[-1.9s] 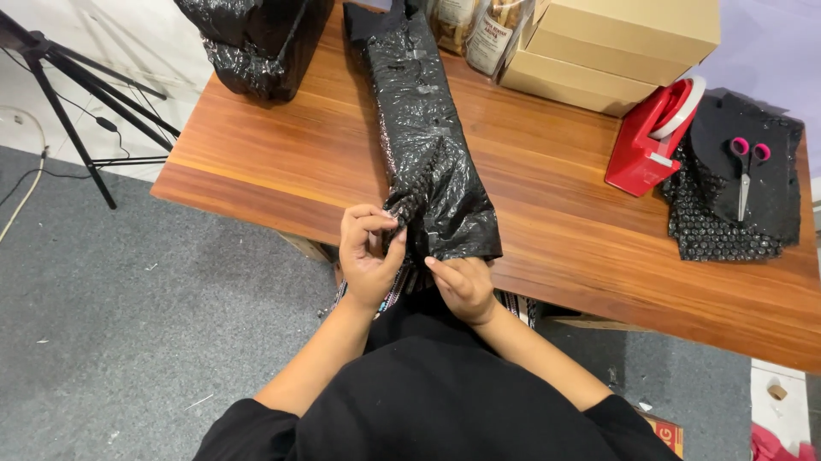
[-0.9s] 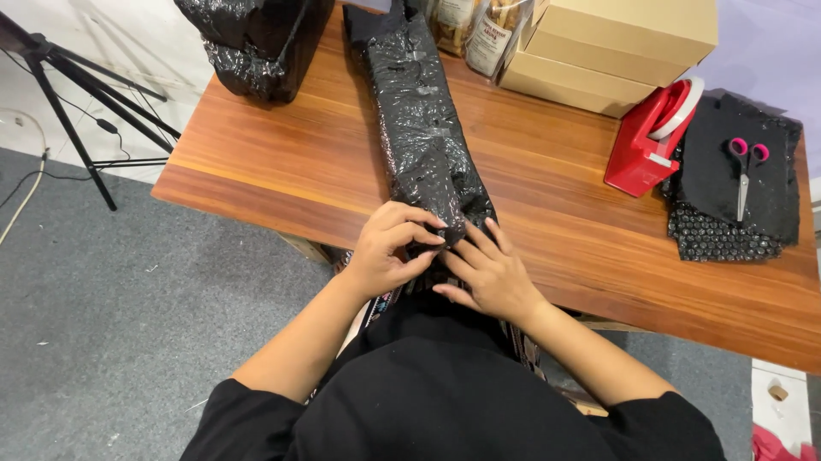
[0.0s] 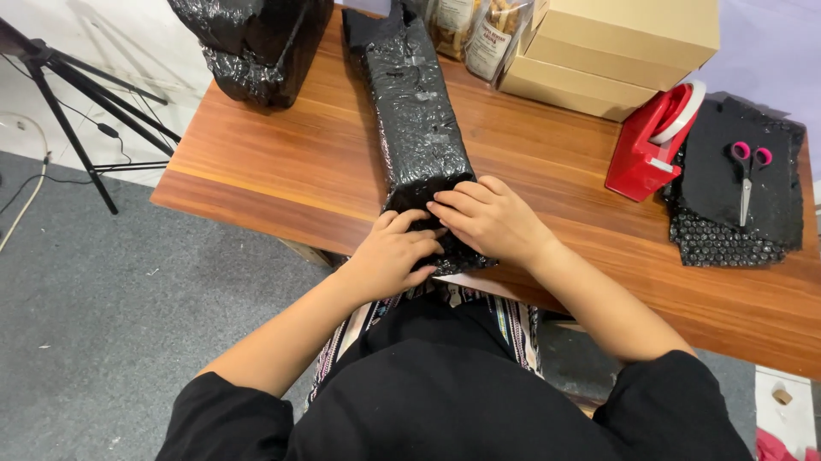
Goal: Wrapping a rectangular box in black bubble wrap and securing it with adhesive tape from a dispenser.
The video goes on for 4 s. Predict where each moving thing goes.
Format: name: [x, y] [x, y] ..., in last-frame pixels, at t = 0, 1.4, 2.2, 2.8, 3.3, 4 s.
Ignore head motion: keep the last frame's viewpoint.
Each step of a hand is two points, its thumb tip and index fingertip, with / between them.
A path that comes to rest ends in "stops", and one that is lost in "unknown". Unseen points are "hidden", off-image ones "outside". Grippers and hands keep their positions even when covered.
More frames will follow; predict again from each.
left hand: [433, 269]/[435, 250] [404, 234]/[386, 201] [420, 267]/[391, 203] [394, 240]/[416, 215] [406, 222]/[420, 203] [420, 221]/[418, 202]
right hand: [439, 219]/[435, 208] [415, 247]/[421, 228] [417, 251]/[421, 237] [427, 257]/[438, 250] [425, 252]/[427, 241] [435, 266]/[438, 233]

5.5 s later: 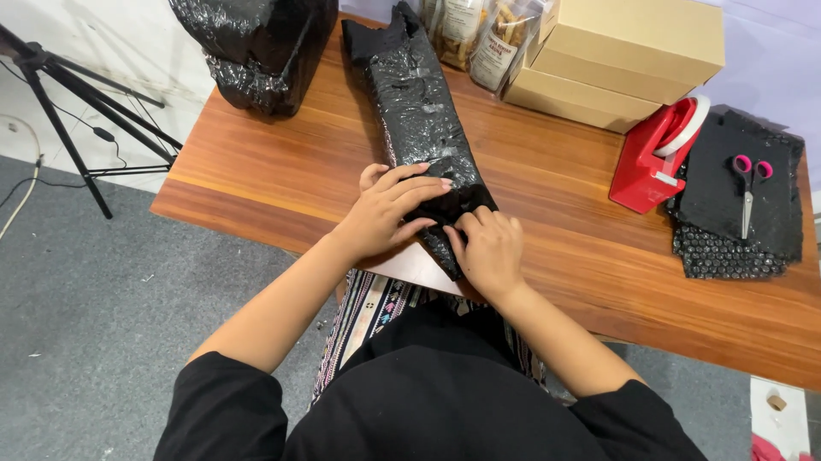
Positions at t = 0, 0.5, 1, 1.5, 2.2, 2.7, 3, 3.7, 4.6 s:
left hand: [436, 222]/[444, 189] [433, 212]/[442, 184] [436, 211]/[442, 185] [421, 251]/[431, 210] [422, 224]/[422, 216] [440, 222]/[426, 166] [438, 216]/[427, 171] [438, 219]/[428, 172] [444, 212]/[428, 173]
right hand: [447, 228]/[461, 231] [425, 258]/[441, 237] [442, 279]/[448, 256] [436, 253]/[440, 242] [448, 232]/[439, 225] [462, 238]/[458, 232] [472, 239]/[466, 234] [445, 240]/[447, 218] [462, 219]/[505, 185]

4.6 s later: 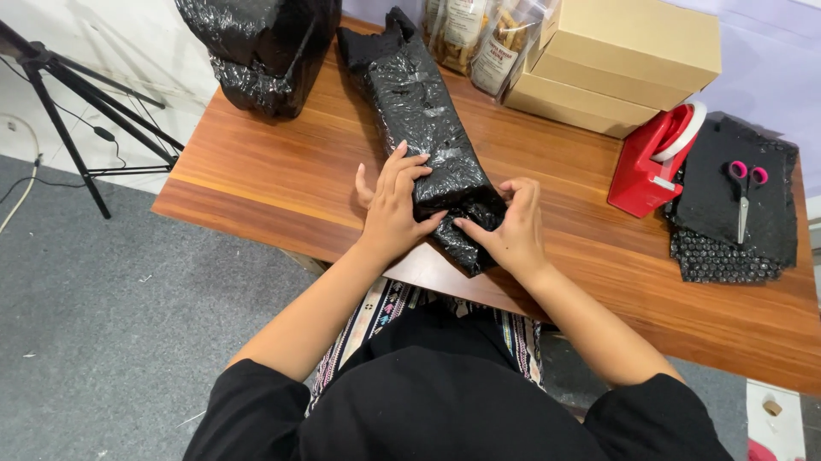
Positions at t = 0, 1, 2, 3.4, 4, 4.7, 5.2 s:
left hand: [444, 215]/[428, 175] [441, 222]/[430, 173] [437, 220]/[429, 174] [428, 233]/[431, 222] [425, 226]/[426, 220] [414, 221]/[418, 215] [411, 223]/[416, 216]
right hand: [462, 222]/[505, 189] [472, 223]/[494, 204] [459, 227]/[448, 214] [480, 240]/[452, 222] [456, 225]/[453, 217] [457, 212]/[447, 206] [453, 213]/[453, 208]

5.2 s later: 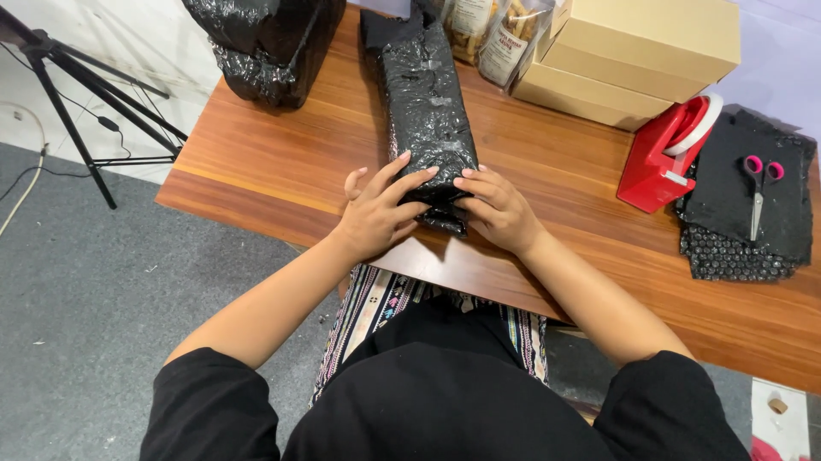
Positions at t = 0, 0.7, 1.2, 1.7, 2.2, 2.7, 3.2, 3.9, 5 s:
left hand: [416, 217]/[420, 209] [425, 217]/[428, 192] [432, 208]/[424, 189] [435, 201]/[432, 183] [406, 203]/[395, 144] [405, 210]/[394, 196] [427, 220]/[400, 181] [438, 193]/[427, 176] [419, 194]/[425, 187]
right hand: [458, 206]/[458, 202] [455, 204]/[450, 206] [452, 199]/[456, 190] [452, 181]/[457, 169] [453, 177]/[452, 164] [451, 174]/[450, 166] [448, 173]/[450, 170] [445, 169]/[451, 160] [464, 149]/[453, 131]

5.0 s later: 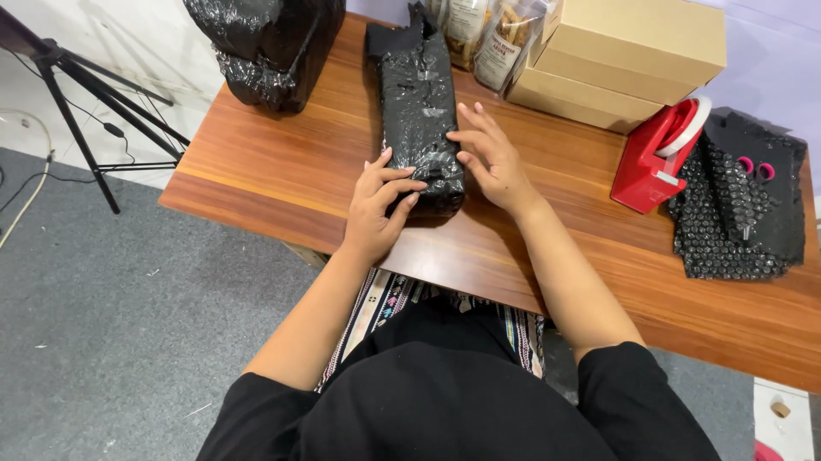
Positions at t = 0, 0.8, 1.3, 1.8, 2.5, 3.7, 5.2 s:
long box wrapped in black bubble wrap: [418, 120] [485, 183] [497, 171] [496, 168] [497, 170] stops
strip of clear adhesive tape: hidden hidden hidden hidden [671, 167] [653, 196] [421, 160]
left hand: [416, 195]/[423, 188] [404, 202]/[403, 198] [410, 170]/[416, 153] [413, 165]/[413, 152] [412, 167]/[413, 155] [414, 166]/[410, 154] [421, 176]/[420, 152]
right hand: [460, 151]/[449, 133] [475, 228]/[474, 211] [466, 202]/[467, 187] [574, 170]/[573, 158] [676, 167]/[671, 178] [652, 192]/[653, 197] [425, 155]/[436, 159]

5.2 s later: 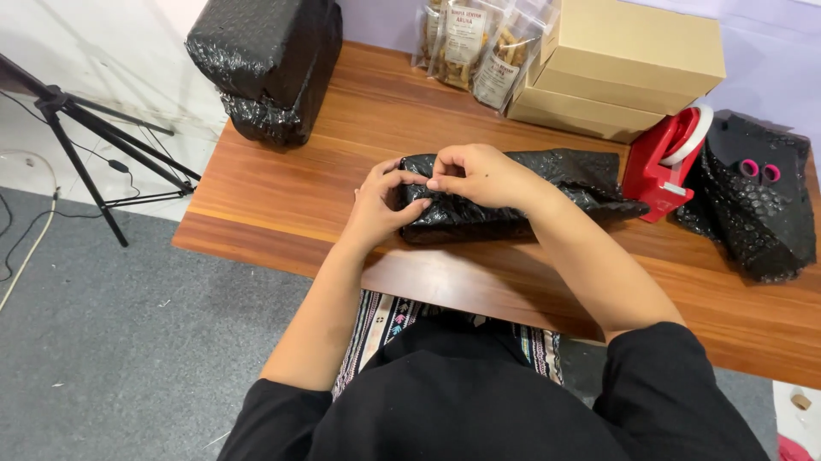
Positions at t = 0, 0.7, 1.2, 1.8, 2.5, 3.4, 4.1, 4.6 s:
long box wrapped in black bubble wrap: [508, 197] [510, 194] [511, 194] [507, 195] [507, 196] [458, 203] [421, 158] [417, 154]
strip of clear adhesive tape: [428, 187] [425, 190] [427, 190] [432, 191] [440, 190] [404, 131] [388, 72] [387, 70]
left hand: [429, 203]/[426, 179] [429, 204]/[426, 177] [430, 204]/[427, 176] [424, 188]/[424, 175] [417, 186]/[410, 151] [388, 129]/[356, 106] [410, 154]/[366, 134] [419, 218]/[382, 180]
right hand: [432, 183]/[443, 186] [428, 189]/[441, 188] [430, 193]/[447, 188] [445, 197]/[458, 185] [476, 178]/[484, 165] [499, 207]/[505, 194] [466, 154]/[465, 147] [432, 229]/[444, 203]

